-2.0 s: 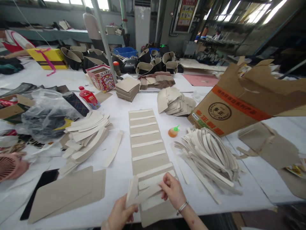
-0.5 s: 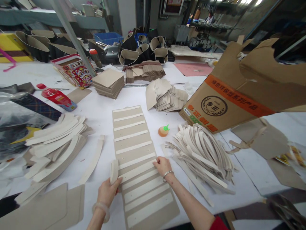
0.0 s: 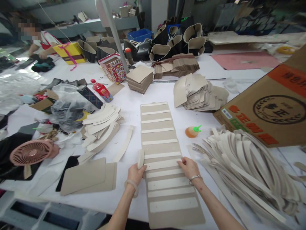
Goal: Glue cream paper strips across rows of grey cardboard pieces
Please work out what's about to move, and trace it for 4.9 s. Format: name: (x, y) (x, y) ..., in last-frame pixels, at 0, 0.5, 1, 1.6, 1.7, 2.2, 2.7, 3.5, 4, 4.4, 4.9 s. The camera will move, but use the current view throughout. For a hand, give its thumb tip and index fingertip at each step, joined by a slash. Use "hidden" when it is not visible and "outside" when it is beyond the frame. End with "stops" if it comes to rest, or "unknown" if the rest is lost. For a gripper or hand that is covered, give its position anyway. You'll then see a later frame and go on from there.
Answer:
bundle of cream paper strips: (141, 159) (141, 158) (140, 158) (140, 158) (141, 158) (141, 158) (143, 158) (143, 159) (151, 164) (142, 166) (142, 146)
cream paper strip: hidden hidden hidden hidden hidden hidden hidden hidden hidden (161, 167) (161, 151)
left hand: (145, 166)/(144, 171) (145, 165)/(144, 170) (145, 164)/(144, 170) (145, 164)/(143, 168) (145, 164)/(143, 168) (145, 163)/(143, 168) (145, 164)/(142, 166) (146, 165)/(145, 165) (156, 172)/(157, 169) (149, 175)/(147, 176) (149, 152)/(145, 158)
right hand: (180, 162)/(183, 166) (179, 161)/(182, 166) (179, 161)/(183, 166) (179, 161)/(183, 166) (179, 161)/(183, 166) (179, 161)/(183, 166) (180, 161)/(182, 162) (182, 162)/(180, 163) (157, 163)/(155, 154) (174, 160)/(175, 160) (175, 149)/(177, 148)

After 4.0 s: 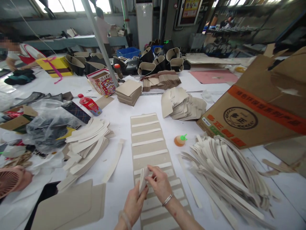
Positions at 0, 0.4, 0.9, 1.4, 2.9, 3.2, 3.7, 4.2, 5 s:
bundle of cream paper strips: (142, 180) (133, 183) (133, 161) hidden (133, 159) stops
cream paper strip: hidden (155, 178) (155, 159) (155, 158) (149, 158) stops
left hand: (148, 188)/(149, 184) (141, 192)/(139, 194) (140, 166)/(137, 173) unknown
right hand: (149, 177)/(146, 168) (164, 172)/(166, 171) (166, 160)/(168, 158) (168, 158)/(169, 159) (167, 157)/(168, 160) (167, 157)/(168, 160) (167, 157)/(168, 160) (167, 157)/(168, 160) (167, 158)/(167, 157)

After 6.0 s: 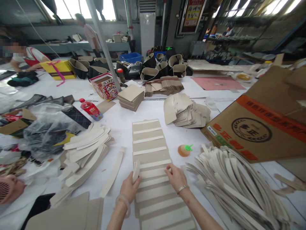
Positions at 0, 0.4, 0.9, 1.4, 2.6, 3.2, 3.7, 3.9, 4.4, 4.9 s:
bundle of cream paper strips: (136, 171) (144, 173) (132, 166) (133, 154) stops
cream paper strip: hidden hidden (151, 169) (151, 158) stops
left hand: (140, 177)/(139, 178) (149, 180)/(149, 179) (139, 174)/(135, 179) (138, 160)/(135, 166) (136, 160)/(134, 164) (136, 160)/(133, 162) (136, 160)/(133, 162) (136, 160)/(133, 161) (138, 160)/(134, 160) (138, 160)/(135, 160)
right hand: (165, 170)/(165, 169) (150, 172)/(148, 167) (165, 162)/(167, 161) (165, 155)/(167, 155) (165, 154)/(166, 155) (164, 154)/(166, 156) (164, 154)/(166, 156) (165, 154)/(167, 155) stops

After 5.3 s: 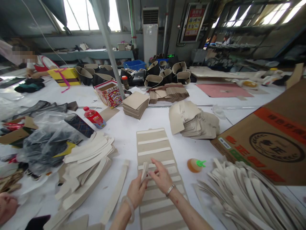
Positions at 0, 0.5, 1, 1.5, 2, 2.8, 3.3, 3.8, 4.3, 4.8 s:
bundle of cream paper strips: (144, 172) (141, 179) (138, 157) (137, 155) (137, 155) (137, 155) (139, 155) (139, 155) (140, 155) (145, 155)
cream paper strip: hidden (149, 176) (161, 154) (160, 151) (160, 151) (156, 152) (156, 153) (157, 153) (157, 151) (162, 139)
left hand: (146, 178)/(148, 176) (148, 189)/(147, 186) (144, 162)/(141, 168) (142, 159)/(140, 165) (141, 159)/(139, 165) stops
right hand: (153, 173)/(151, 160) (158, 175)/(160, 178) (172, 157)/(175, 160) (171, 155)/(172, 157) (171, 155)/(171, 157) (171, 155)/(172, 158) (171, 155)/(172, 157) (171, 155)/(169, 155) (167, 154)/(166, 154) (154, 153)/(154, 154)

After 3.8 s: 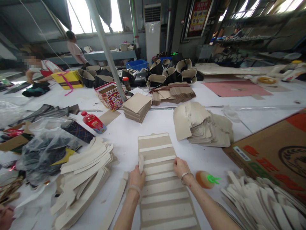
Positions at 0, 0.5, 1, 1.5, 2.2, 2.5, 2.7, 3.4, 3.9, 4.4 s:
bundle of cream paper strips: (140, 165) (141, 165) (147, 167) (139, 156) (137, 151) stops
cream paper strip: hidden hidden hidden (162, 153) (160, 149) (160, 149) (160, 149) (160, 149) (155, 150) (155, 150)
right hand: (176, 165)/(174, 166) (172, 165)/(170, 164) (156, 166)/(156, 167) (172, 155)/(174, 155) (172, 152)/(173, 154) (172, 152)/(173, 154) (172, 152)/(173, 153) (172, 152)/(173, 153) (172, 151)/(173, 154) (172, 152)/(172, 151)

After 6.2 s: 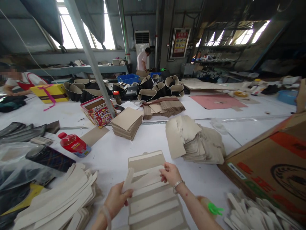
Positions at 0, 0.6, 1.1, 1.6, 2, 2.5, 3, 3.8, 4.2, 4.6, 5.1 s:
bundle of cream paper strips: (128, 181) (127, 162) stops
cream paper strip: (146, 179) (146, 164) stops
left hand: (133, 189)/(132, 191) (131, 167)/(130, 171) (131, 167)/(129, 172) (131, 166)/(130, 172) (131, 167)/(129, 170) (131, 166)/(128, 169) stops
right hand: (160, 170)/(161, 171) (161, 159)/(163, 161) (161, 158)/(163, 161) (161, 158)/(163, 161) (161, 158)/(163, 162) (161, 158)/(163, 162) (161, 158)/(163, 162) (161, 158)/(163, 161) (161, 158)/(163, 161) (161, 158)/(163, 161) (161, 158)/(162, 157)

